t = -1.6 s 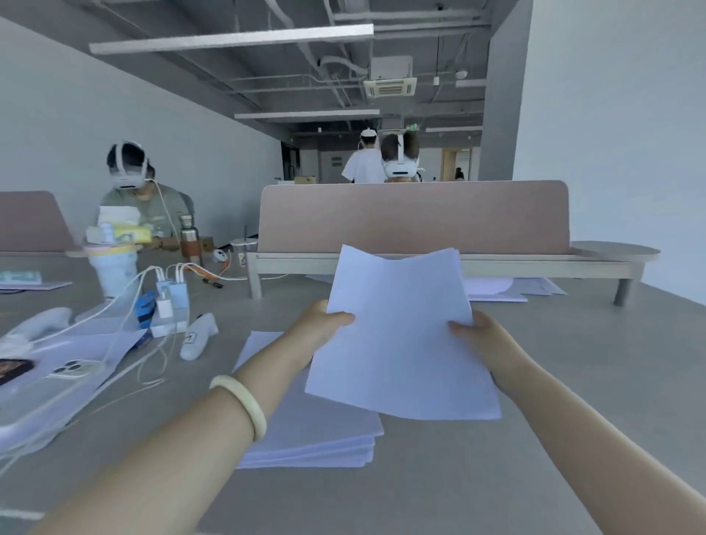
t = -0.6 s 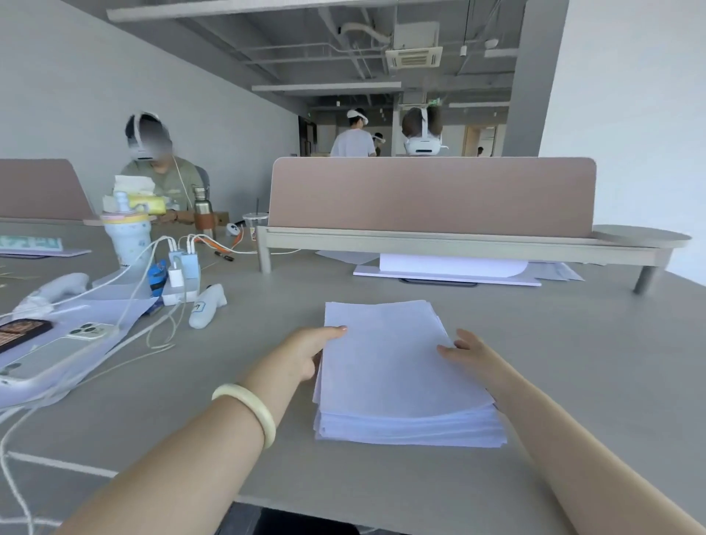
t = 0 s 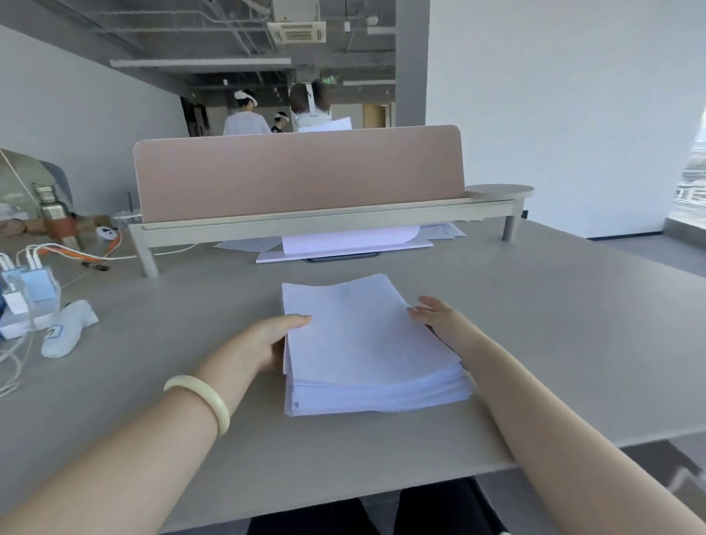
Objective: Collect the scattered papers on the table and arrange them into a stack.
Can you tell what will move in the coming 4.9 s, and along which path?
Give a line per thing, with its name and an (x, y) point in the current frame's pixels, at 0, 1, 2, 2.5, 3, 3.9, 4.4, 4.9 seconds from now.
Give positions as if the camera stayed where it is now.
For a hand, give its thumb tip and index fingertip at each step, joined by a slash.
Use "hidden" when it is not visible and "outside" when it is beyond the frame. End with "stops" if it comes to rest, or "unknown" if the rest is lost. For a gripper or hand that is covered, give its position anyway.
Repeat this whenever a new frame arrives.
thick stack of white paper: (362, 346) (372, 215) (371, 212) (363, 209) (370, 209) (369, 211) (376, 210) (380, 220)
left hand: (315, 324)/(318, 328) (345, 202)/(326, 185) (346, 213)/(340, 205) (350, 214)/(344, 206) (354, 211)/(343, 202) (355, 210)/(345, 204) (354, 205)/(343, 195) (357, 212)/(340, 202)
right hand: (406, 306)/(415, 294) (419, 174)/(419, 166) (416, 187)/(432, 164) (296, 164)/(309, 137) (391, 155)/(402, 119) (405, 143)/(413, 120) (414, 203)/(411, 204) (414, 222)/(418, 214)

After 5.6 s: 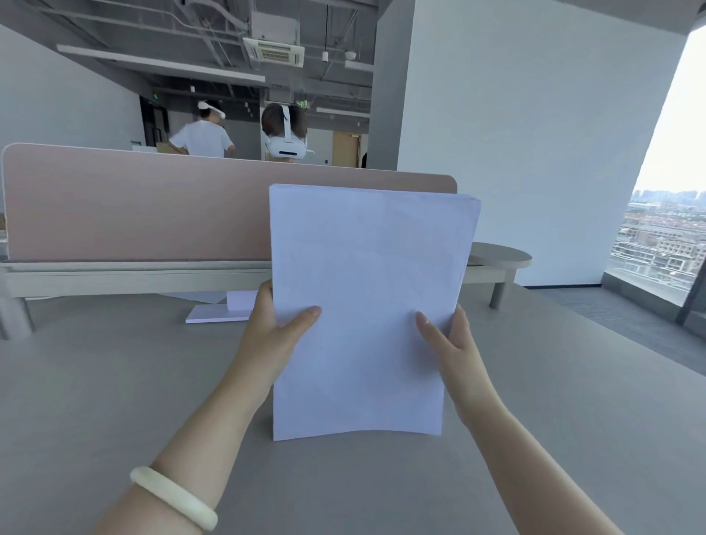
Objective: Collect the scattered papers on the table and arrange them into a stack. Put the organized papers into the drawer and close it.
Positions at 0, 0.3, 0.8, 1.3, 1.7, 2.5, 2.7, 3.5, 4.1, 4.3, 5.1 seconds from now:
thick stack of white paper: (366, 313) (366, 315) (426, 346) outside hidden outside outside outside outside outside hidden
left hand: (314, 305)/(297, 278) (306, 310)/(304, 289) (339, 320)/(345, 305) (643, 415)/(643, 396) outside outside outside outside unknown
right hand: (420, 314)/(424, 296) (431, 321)/(426, 312) (499, 335)/(491, 326) outside unknown

